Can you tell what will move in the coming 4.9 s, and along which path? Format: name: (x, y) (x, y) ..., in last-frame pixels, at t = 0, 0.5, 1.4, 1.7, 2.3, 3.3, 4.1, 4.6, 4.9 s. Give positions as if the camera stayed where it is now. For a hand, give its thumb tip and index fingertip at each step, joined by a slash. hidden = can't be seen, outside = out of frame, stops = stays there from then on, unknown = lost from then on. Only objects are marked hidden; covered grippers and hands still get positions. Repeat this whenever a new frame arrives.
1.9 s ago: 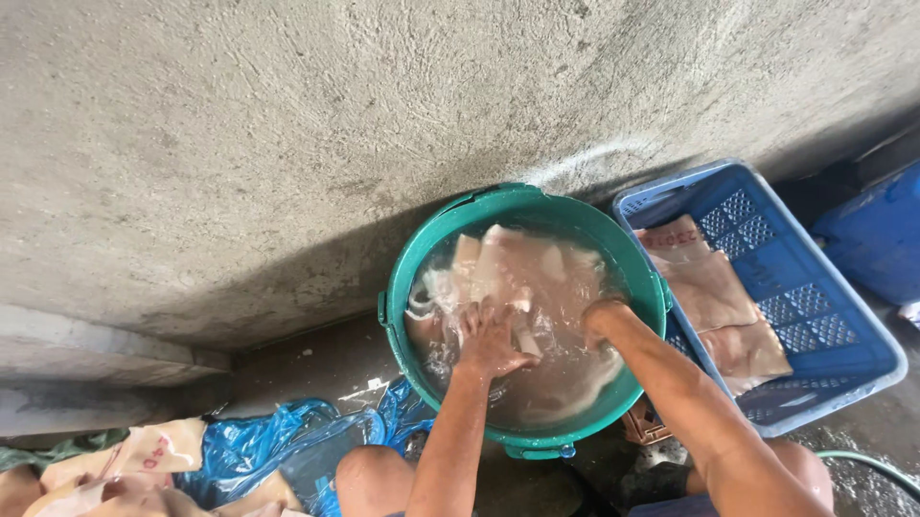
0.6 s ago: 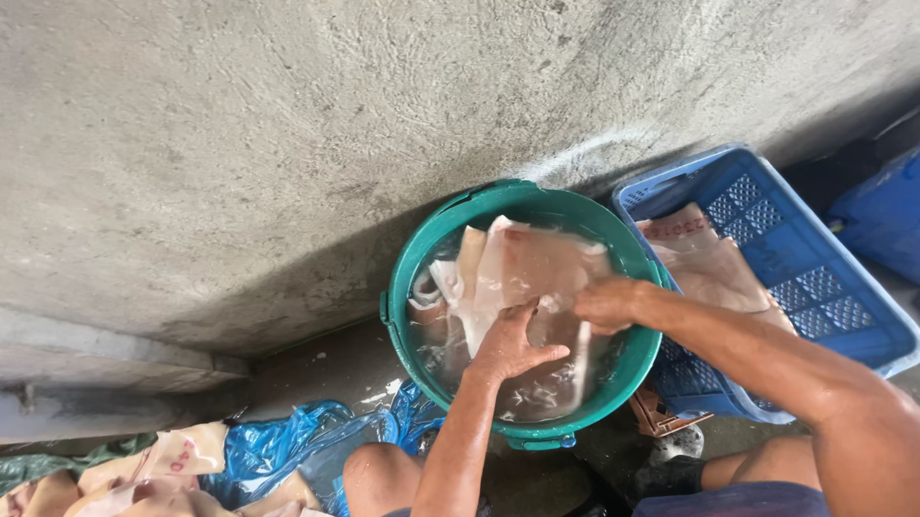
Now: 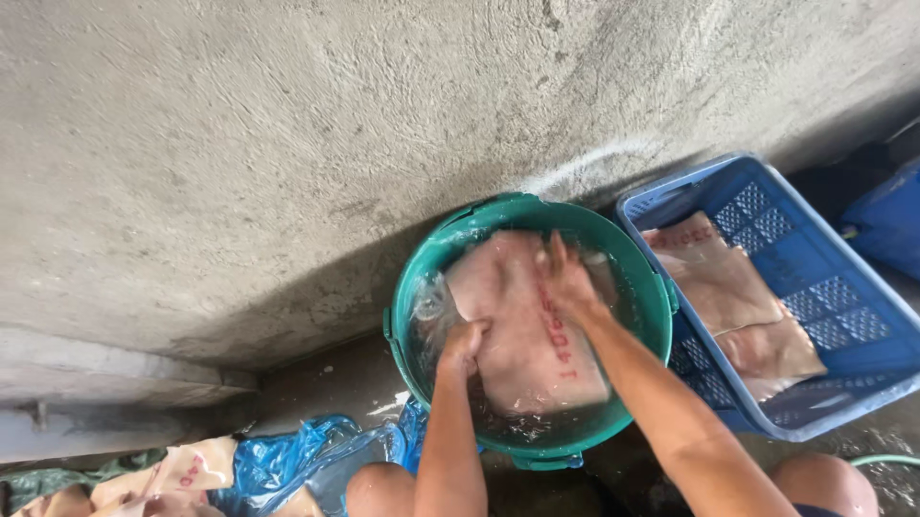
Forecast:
pink pork skin sheet with red stamp: (525, 319) (519, 327) (521, 309) (508, 312) (511, 296) (514, 318) (531, 293) (541, 298) (531, 293)
left hand: (493, 313)/(493, 314) (477, 312)/(482, 310) (495, 315)/(491, 311) (461, 312)/(464, 303) (477, 302)/(476, 291) (492, 308)/(498, 311) (488, 294)/(478, 287) (512, 316)/(505, 316) (491, 309)/(491, 304)
right hand: (530, 258)/(538, 231) (492, 312)/(487, 288) (543, 250)/(549, 228) (483, 334)/(472, 310) (511, 352)/(491, 309) (510, 315)/(504, 298) (538, 327)/(518, 325) (525, 248)/(521, 230) (501, 314)/(493, 299)

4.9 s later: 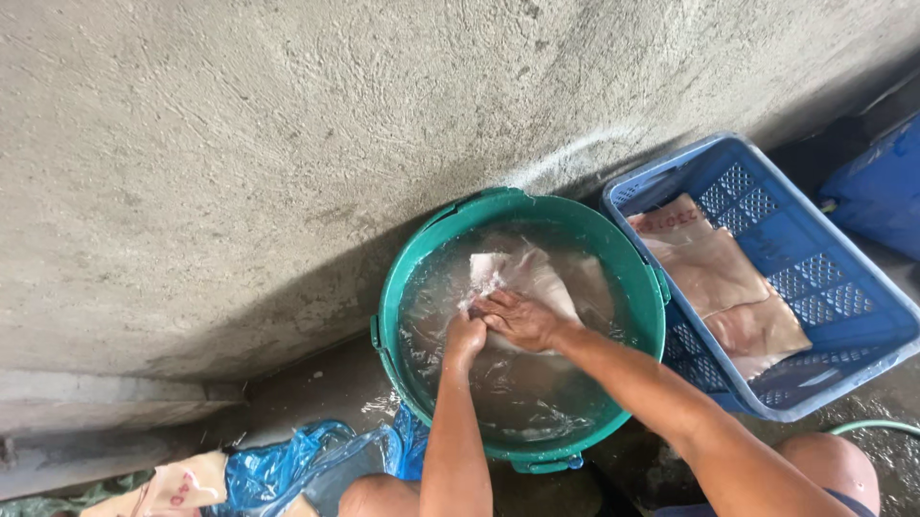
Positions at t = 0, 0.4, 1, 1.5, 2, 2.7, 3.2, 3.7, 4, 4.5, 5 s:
pink pork skin sheet with red stamp: (523, 292) (519, 288) (538, 304) (516, 298) (517, 343) (514, 345) (513, 311) (494, 317) (500, 310) (510, 301) (508, 306)
left hand: (484, 310)/(484, 304) (514, 320)/(504, 315) (477, 291)/(497, 288) (495, 301)/(489, 295) (483, 291)/(480, 296) (506, 295)/(489, 287) (460, 285)/(477, 278) (476, 312)/(471, 308) (501, 287)/(491, 289) (484, 291)/(465, 266) (467, 301)/(455, 302)
right hand: (493, 314)/(485, 299) (507, 322)/(507, 291) (547, 279)/(535, 245) (524, 269)/(543, 237) (490, 286)/(508, 278) (505, 300)/(521, 271) (531, 258)/(537, 225) (501, 357)/(495, 314) (527, 304)/(521, 283) (537, 242)/(538, 224) (499, 335)/(500, 298)

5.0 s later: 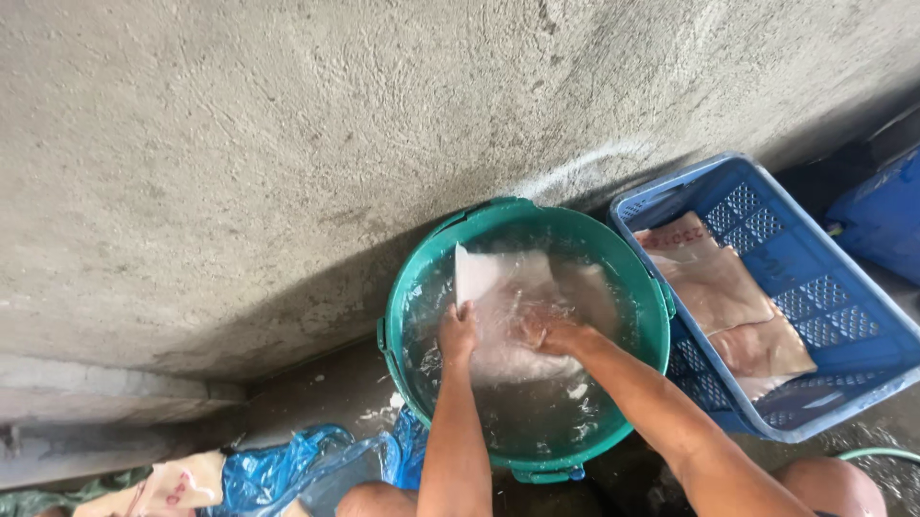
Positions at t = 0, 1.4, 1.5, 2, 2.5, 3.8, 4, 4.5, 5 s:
pink pork skin sheet with red stamp: (512, 313) (510, 291) (510, 300) (532, 291) (515, 283) (521, 295) (517, 308) (548, 305) (579, 291)
left hand: (470, 306)/(458, 308) (512, 319)/(477, 284) (522, 338)/(489, 281) (512, 335)/(496, 322) (482, 306)/(488, 312) (486, 302)/(455, 288) (505, 335)/(464, 286) (526, 293)/(528, 288) (580, 217)/(572, 214)
right hand: (503, 342)/(504, 305) (517, 302)/(537, 271) (519, 312)/(519, 277) (540, 298)/(533, 294) (528, 337)/(516, 311) (514, 350)/(503, 325) (530, 317)/(520, 292) (547, 319)/(549, 255) (592, 258)/(596, 242)

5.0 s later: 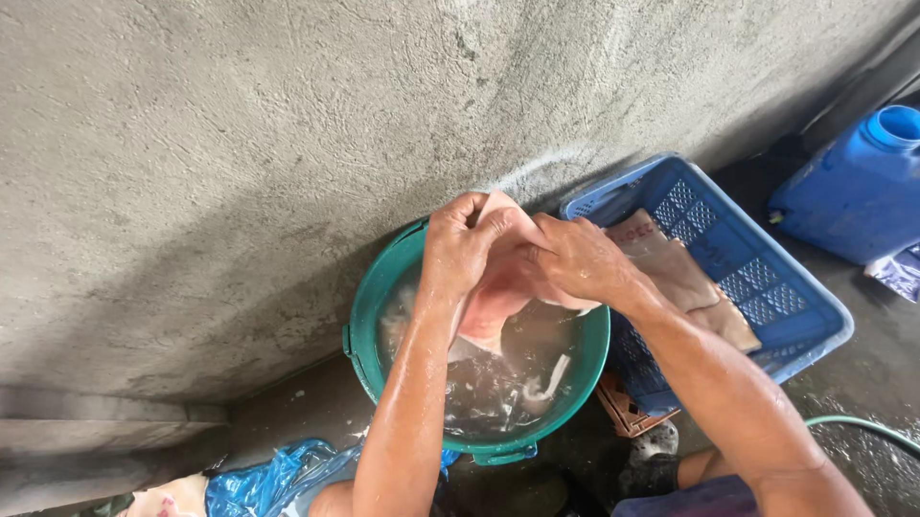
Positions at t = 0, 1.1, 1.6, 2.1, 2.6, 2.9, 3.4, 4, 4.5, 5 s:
pink pork skin sheet with red stamp: (506, 276) (756, 256) (769, 308) (743, 332) (689, 339) (720, 329) (736, 336) stops
left hand: (512, 214)/(506, 213) (677, 262)/(668, 252) (728, 318)/(731, 310) (696, 334)/(689, 334) (671, 334)/(680, 302) (717, 330)/(717, 275) (681, 267)/(673, 209) (508, 311)/(467, 260) (443, 366)/(411, 334) (439, 363)/(414, 335)
right hand: (530, 251)/(535, 237) (829, 209)/(840, 189) (864, 300)/(867, 277) (806, 294)/(813, 296) (722, 342)/(723, 313) (722, 325)/(737, 292) (688, 252)/(712, 201) (511, 303)/(523, 242) (449, 388)/(451, 328) (462, 363)/(460, 354)

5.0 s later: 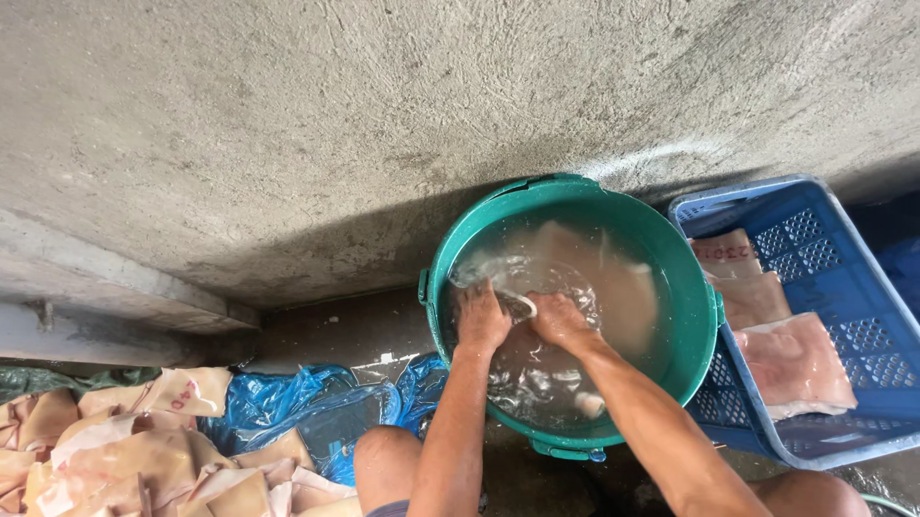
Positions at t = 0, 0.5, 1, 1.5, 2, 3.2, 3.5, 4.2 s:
tan pork skin sheet: (592, 290) (580, 298) (574, 307) (591, 319) (580, 321) (541, 325) (564, 311) (586, 316)
left hand: (503, 310)/(484, 277) (524, 316)/(523, 280) (513, 321)/(489, 276) (494, 307)/(474, 282) (624, 311)/(575, 253) (522, 329)/(517, 300) (552, 324)/(543, 301) (567, 321)/(523, 281)
right hand: (527, 316)/(525, 307) (589, 286)/(590, 249) (615, 301)/(613, 268) (635, 310)/(636, 277) (588, 293)/(594, 280) (580, 285)/(608, 277) (589, 267)/(602, 253) (594, 307)/(595, 291)

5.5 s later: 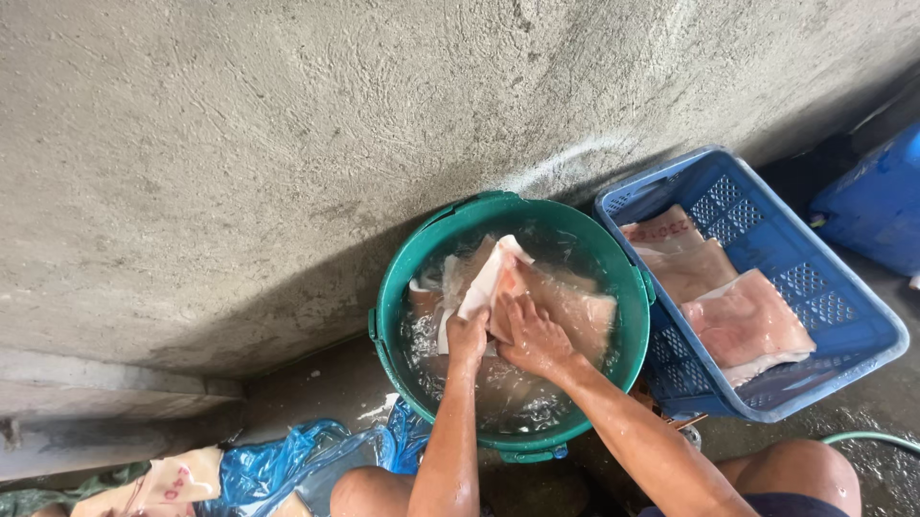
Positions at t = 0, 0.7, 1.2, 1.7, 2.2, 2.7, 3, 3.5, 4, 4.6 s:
tan pork skin sheet: (515, 294) (514, 297) (525, 315) (528, 285) (518, 321) (509, 319) (515, 320) (507, 310) (507, 329) (519, 329)
left hand: (485, 306)/(486, 302) (497, 324)/(481, 305) (485, 292)/(496, 298) (514, 311)/(504, 288) (520, 349)/(495, 315) (509, 344)/(482, 318) (513, 339)/(490, 318) (496, 315)/(488, 302) (486, 317)/(481, 301) (503, 329)/(490, 313)
right hand: (502, 347)/(508, 293) (526, 350)/(506, 311) (523, 286)/(527, 261) (559, 252)/(551, 237) (514, 323)/(506, 282) (513, 336)/(523, 298) (517, 339)/(525, 316) (503, 334)/(494, 313) (499, 364)/(500, 344) (516, 312)/(517, 289)

